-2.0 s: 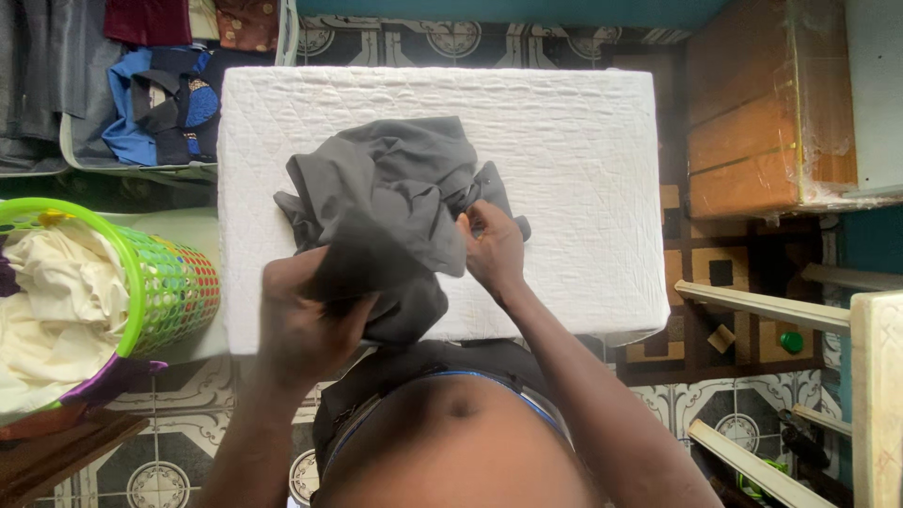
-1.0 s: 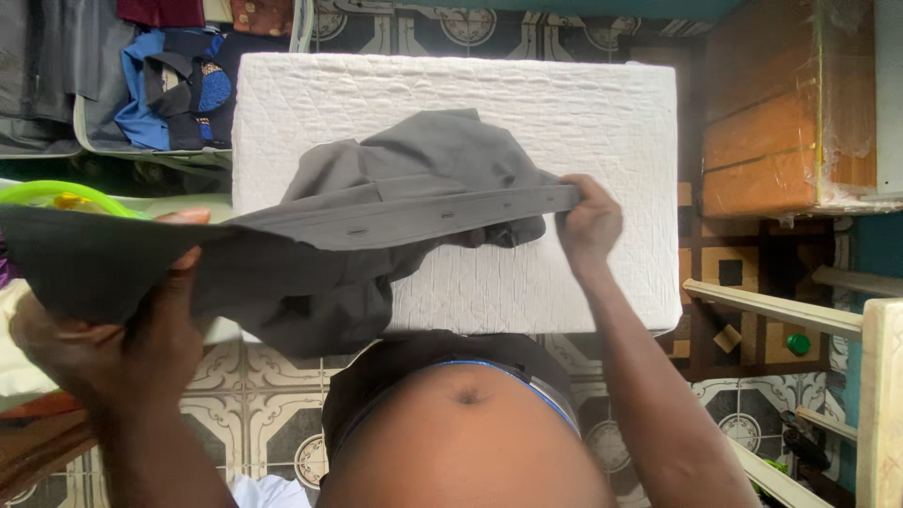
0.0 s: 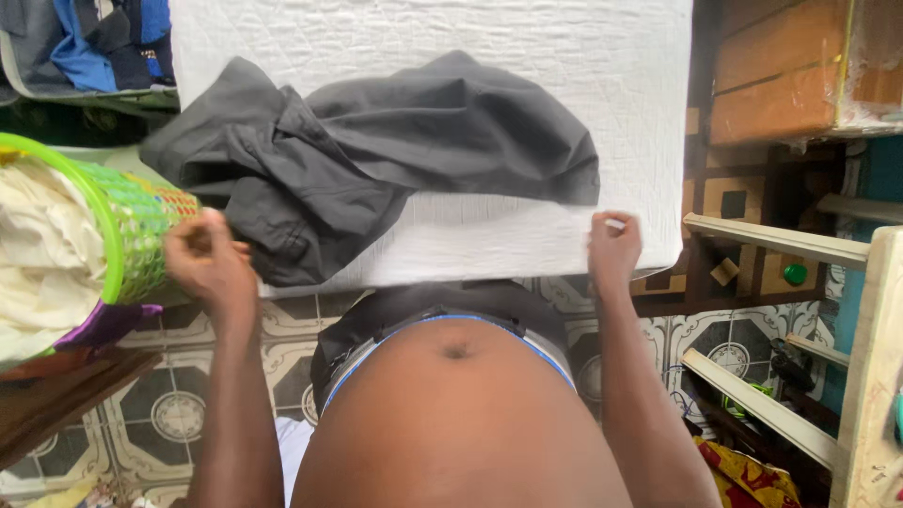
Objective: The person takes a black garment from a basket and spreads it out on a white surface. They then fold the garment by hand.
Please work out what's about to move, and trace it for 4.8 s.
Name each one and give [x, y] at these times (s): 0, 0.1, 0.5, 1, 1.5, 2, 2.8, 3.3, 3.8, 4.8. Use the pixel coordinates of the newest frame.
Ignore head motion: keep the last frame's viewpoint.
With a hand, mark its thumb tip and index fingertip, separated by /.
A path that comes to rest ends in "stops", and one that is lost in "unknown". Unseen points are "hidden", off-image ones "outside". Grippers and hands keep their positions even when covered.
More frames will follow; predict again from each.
dark grey button-up shirt: [370, 152] [370, 152] [386, 142] [375, 154] [366, 158] [378, 158] [383, 162] [389, 163] [383, 166] [394, 159]
left hand: [213, 213]/[209, 222] [258, 211]/[264, 219] [366, 122]/[313, 134] [264, 186]/[267, 185] [199, 180]/[240, 159] [167, 181]/[208, 157] [194, 173]/[218, 161] [193, 177]/[228, 165] [185, 182]/[221, 161] [204, 183]/[176, 167]
right hand: [591, 215]/[610, 204] [576, 215]/[588, 215] [573, 187]/[613, 180] [556, 199]/[594, 185] [550, 200]/[553, 199] [608, 187]/[595, 179] [674, 183]/[670, 178] [678, 183]/[673, 179] [672, 187]/[666, 182] [667, 188]/[676, 179]

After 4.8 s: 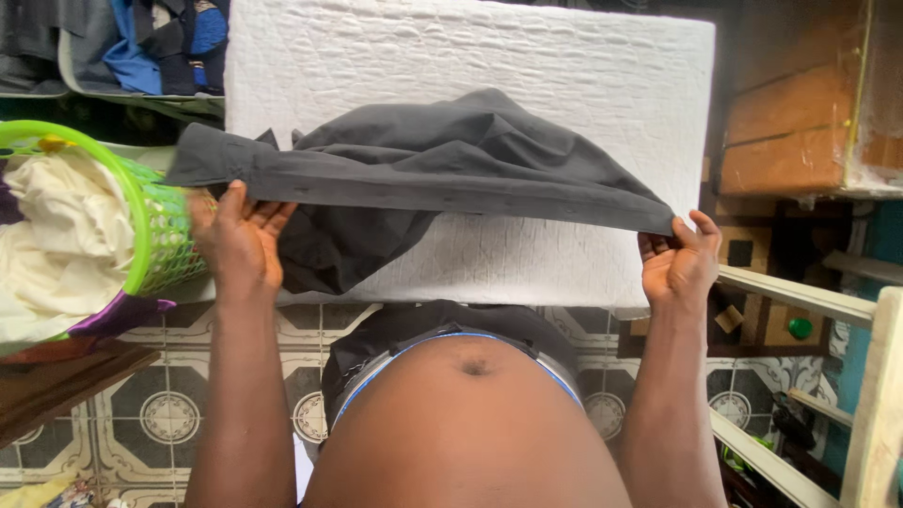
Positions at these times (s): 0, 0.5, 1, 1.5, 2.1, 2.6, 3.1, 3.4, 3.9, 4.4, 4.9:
dark grey button-up shirt: [419, 176] [425, 177] [434, 181] [428, 199] [439, 201] [430, 206] [431, 213] [434, 206] [431, 198] [407, 125] [446, 171]
left hand: [236, 186]/[210, 169] [237, 181]/[231, 155] [242, 184]/[227, 185] [242, 157]/[230, 166] [236, 159]/[233, 168] [216, 157]/[224, 209] [216, 159]/[223, 215] [214, 152]/[226, 203] [285, 228]/[262, 166] [185, 51]/[110, 1] [415, 310]/[395, 301]
right hand: [679, 222]/[688, 213] [661, 232]/[673, 198] [707, 216]/[718, 220] [684, 195]/[684, 205] [683, 196]/[685, 208] [689, 200]/[691, 209] [691, 207]/[691, 215] [697, 204]/[691, 210] [669, 211]/[676, 198] [799, 120]/[792, 98] [675, 262]/[691, 252]

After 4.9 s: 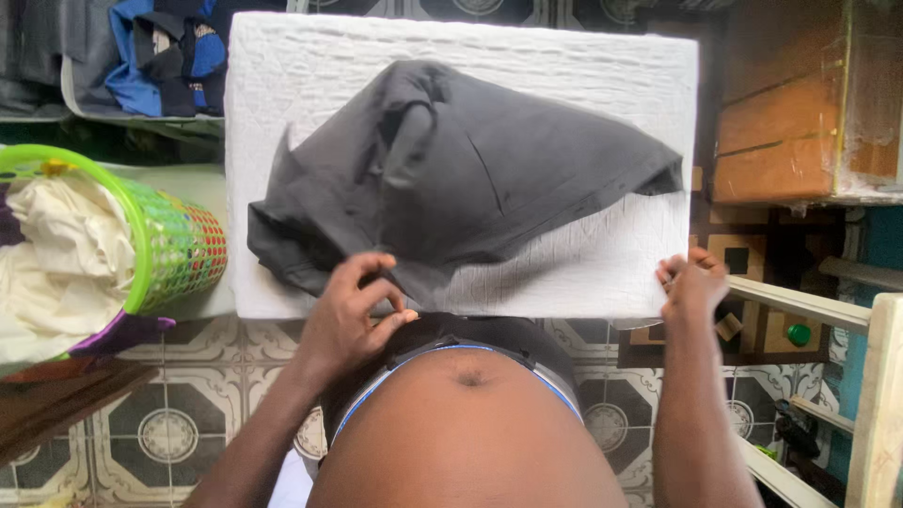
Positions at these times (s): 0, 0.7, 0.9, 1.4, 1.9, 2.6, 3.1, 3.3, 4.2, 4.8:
dark grey button-up shirt: [440, 176] [442, 165] [444, 162] [444, 170] [443, 166] [447, 185] [446, 187] [437, 192] [439, 195] [441, 186]
left hand: [413, 316]/[392, 307] [343, 226]/[333, 192] [378, 218]/[365, 216] [421, 243]/[413, 224] [455, 188]/[400, 184] [472, 241]/[456, 244] [486, 260]/[471, 271] [491, 262]/[474, 269] [411, 271]/[433, 225] [315, 166]/[310, 181]
right hand: [674, 261]/[690, 251] [421, 278]/[433, 249] [389, 298]/[414, 255] [416, 275]/[419, 255] [481, 206]/[493, 186] [463, 228]/[478, 218] [459, 241]/[460, 210] [463, 249]/[475, 241] [552, 188]/[541, 172] [556, 245]/[558, 226]

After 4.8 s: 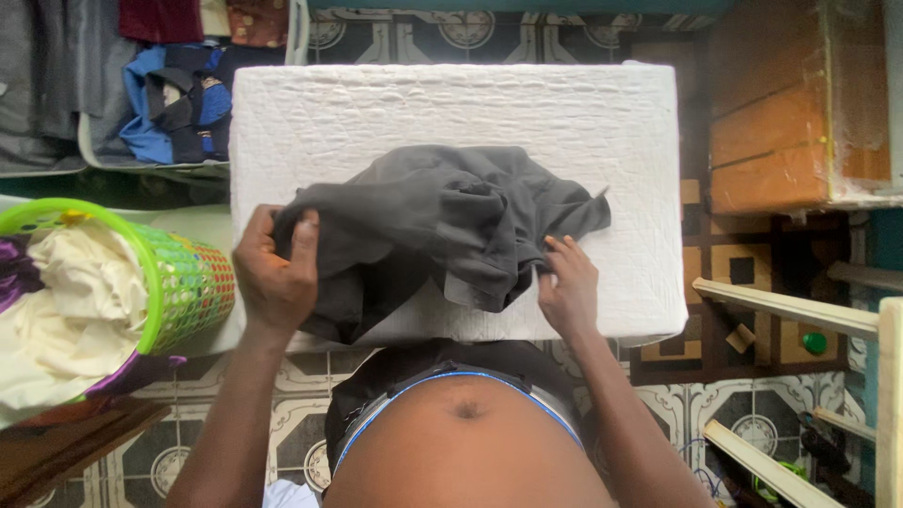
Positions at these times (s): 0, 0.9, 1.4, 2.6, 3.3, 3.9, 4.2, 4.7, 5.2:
dark grey button-up shirt: [430, 226] [415, 209] [422, 210] [437, 227] [435, 223] [431, 225] [436, 223] [429, 232] [441, 244]
left hand: [311, 214]/[307, 227] [250, 170]/[204, 129] [403, 288]/[383, 309] [395, 235]/[417, 243] [378, 250]/[356, 223] [431, 253]/[436, 271] [390, 222]/[421, 216] [407, 257]/[410, 226] [359, 237]/[405, 219]
right hand: [546, 275]/[546, 257] [619, 122]/[636, 99] [450, 298]/[464, 274] [534, 257]/[532, 230] [571, 250]/[586, 240] [458, 286]/[462, 274] [440, 307]/[447, 297] [471, 263]/[485, 236] [522, 240]/[525, 242]

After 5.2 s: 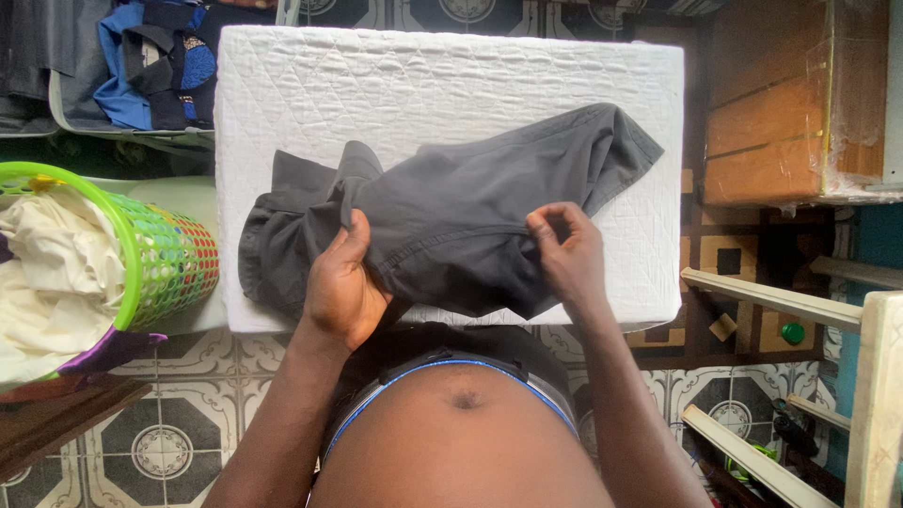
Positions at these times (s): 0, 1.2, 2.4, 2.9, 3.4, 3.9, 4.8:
left hand: [357, 209]/[407, 191] [387, 227]/[375, 268] [373, 222]/[401, 227] [370, 219]/[394, 211] [448, 247]/[397, 195] [417, 205]/[416, 206] [269, 215]/[261, 206]
right hand: [528, 217]/[531, 219] [521, 229]/[523, 223] [511, 243]/[516, 219] [534, 235]/[518, 218] [483, 270]/[474, 202] [523, 232]/[535, 217] [700, 161]/[710, 147]

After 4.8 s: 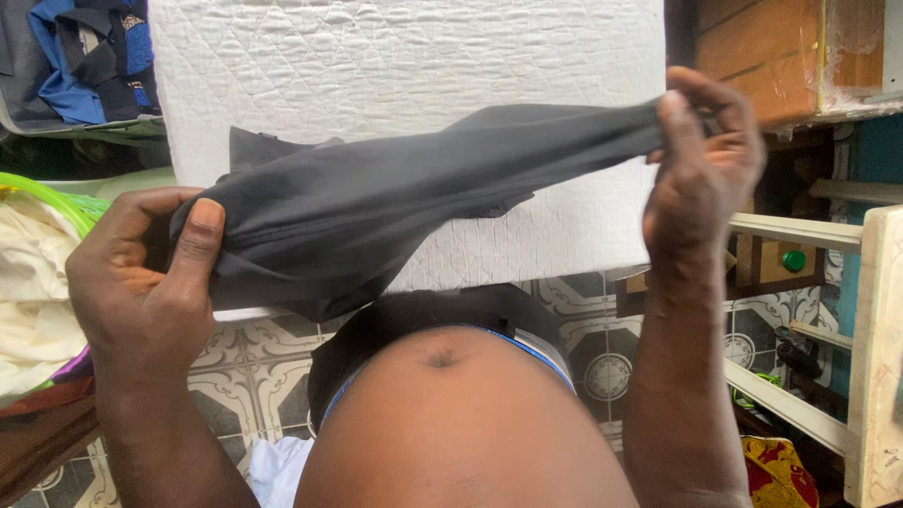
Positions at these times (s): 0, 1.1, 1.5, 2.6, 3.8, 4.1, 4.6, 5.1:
dark grey button-up shirt: [388, 198] [402, 200] [411, 212] [406, 217] [369, 224] [373, 218] stops
left hand: [212, 206]/[204, 199] [264, 197]/[275, 182] [356, 267]/[340, 221] [326, 233]/[303, 216] [136, 208]/[146, 177] [133, 212]/[152, 185] [132, 210]/[156, 186] [142, 200]/[160, 183]
right hand: [668, 104]/[678, 87] [641, 131]/[646, 118] [651, 135]/[657, 125] [644, 137]/[656, 131] [634, 157]/[630, 130] [647, 155]/[638, 126] [641, 156]/[620, 135] [646, 150]/[642, 127]

